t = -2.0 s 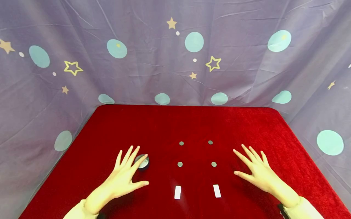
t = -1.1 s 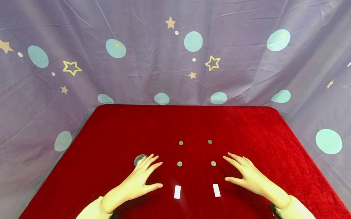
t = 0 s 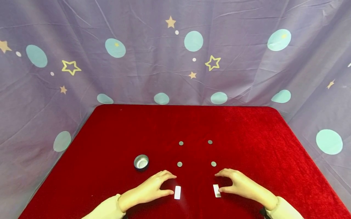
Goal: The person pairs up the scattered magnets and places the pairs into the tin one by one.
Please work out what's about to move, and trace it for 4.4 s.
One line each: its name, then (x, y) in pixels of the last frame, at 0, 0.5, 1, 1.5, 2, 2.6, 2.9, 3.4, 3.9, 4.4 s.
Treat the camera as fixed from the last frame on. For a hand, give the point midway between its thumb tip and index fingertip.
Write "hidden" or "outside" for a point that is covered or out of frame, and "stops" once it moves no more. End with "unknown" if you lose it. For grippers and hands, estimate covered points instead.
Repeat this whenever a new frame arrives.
rectangular silver magnet: (178, 193) (178, 193) (178, 193) (178, 193) (179, 193) (182, 193) (184, 193) (187, 194) (190, 194) (193, 194)
rectangular silver magnet: (217, 191) (217, 191) (217, 191) (217, 191) (216, 192) (212, 192) (209, 192) (205, 192) (203, 192) (198, 194)
left hand: (171, 184) (175, 191) (175, 194) (174, 195) (174, 195) (178, 195) (179, 195) (183, 196) (186, 195) (188, 195)
right hand: (213, 184) (212, 189) (211, 192) (213, 192) (212, 192) (208, 192) (205, 193) (202, 193) (199, 193) (194, 195)

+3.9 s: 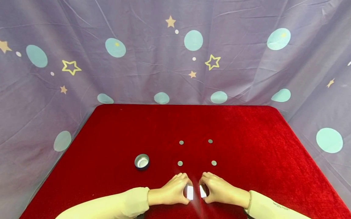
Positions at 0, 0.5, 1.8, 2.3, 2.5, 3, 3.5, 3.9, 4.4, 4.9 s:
rectangular silver magnet: (190, 193) (193, 193) (193, 194) (193, 194) (193, 194) (192, 194) (193, 195) (190, 193) (185, 183) (177, 174)
rectangular silver magnet: (203, 191) (199, 193) (198, 193) (198, 192) (198, 192) (198, 193) (198, 193) (195, 192) (190, 181) (182, 174)
left hand: (186, 194) (188, 194) (174, 181) (164, 176) (160, 174) (153, 170) (140, 163) (136, 159) stops
right hand: (199, 192) (194, 194) (193, 191) (192, 189) (192, 189) (192, 190) (190, 190) (188, 189) (184, 178) (176, 169)

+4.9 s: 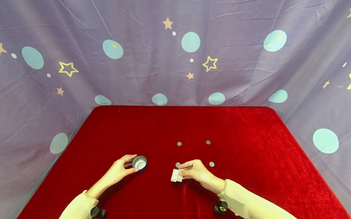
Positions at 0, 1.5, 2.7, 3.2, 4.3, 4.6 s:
rectangular silver magnet: (174, 175) (149, 161) (142, 163) (143, 164) (140, 161) (140, 161)
rectangular silver magnet: (180, 176) (153, 163) (147, 166) (147, 166) (143, 164) (144, 163)
right hand: (174, 171) (150, 159) (144, 161) (143, 161) stops

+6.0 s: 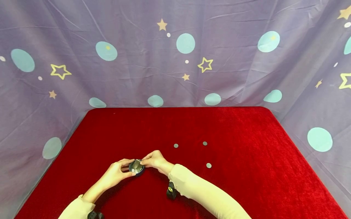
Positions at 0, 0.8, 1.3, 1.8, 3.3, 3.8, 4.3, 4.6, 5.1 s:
round grey magnet: (209, 165) (209, 165) (209, 165) (209, 165) (209, 165) (208, 165) (207, 166) (205, 166) (201, 166)
left hand: (131, 167) (131, 163) (143, 162) (158, 163) (172, 168) (172, 168) (173, 168) (174, 168) (177, 169)
right hand: (137, 163) (146, 166) (162, 163) (182, 159) (204, 165) (204, 166) (204, 166) (201, 166) (198, 167)

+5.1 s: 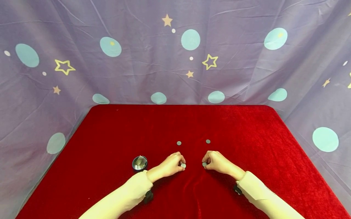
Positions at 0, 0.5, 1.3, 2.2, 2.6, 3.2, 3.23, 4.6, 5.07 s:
round grey magnet: (183, 165) (187, 166) (189, 166) stops
round grey magnet: (205, 164) (200, 165) (196, 165) (195, 166) stops
left hand: (180, 166) (184, 167) (186, 167) (185, 166) (177, 165) (160, 164) (159, 164) (133, 162) (133, 162)
right hand: (201, 165) (196, 166) (192, 167) (191, 167) (189, 167) (185, 167) stops

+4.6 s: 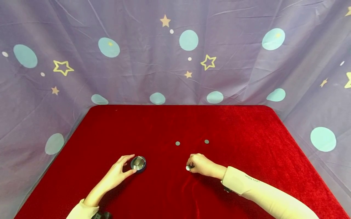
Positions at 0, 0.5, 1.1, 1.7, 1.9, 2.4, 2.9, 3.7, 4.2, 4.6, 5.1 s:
round grey magnet: (188, 168) (188, 168) (185, 167) (172, 165) (167, 166) (157, 165) (148, 164) (139, 164) (137, 162) hidden hidden
right hand: (184, 168) (185, 168) (181, 168) (168, 166) (164, 166) (154, 166) (144, 166) (136, 165) (133, 164) (133, 163) (139, 164)

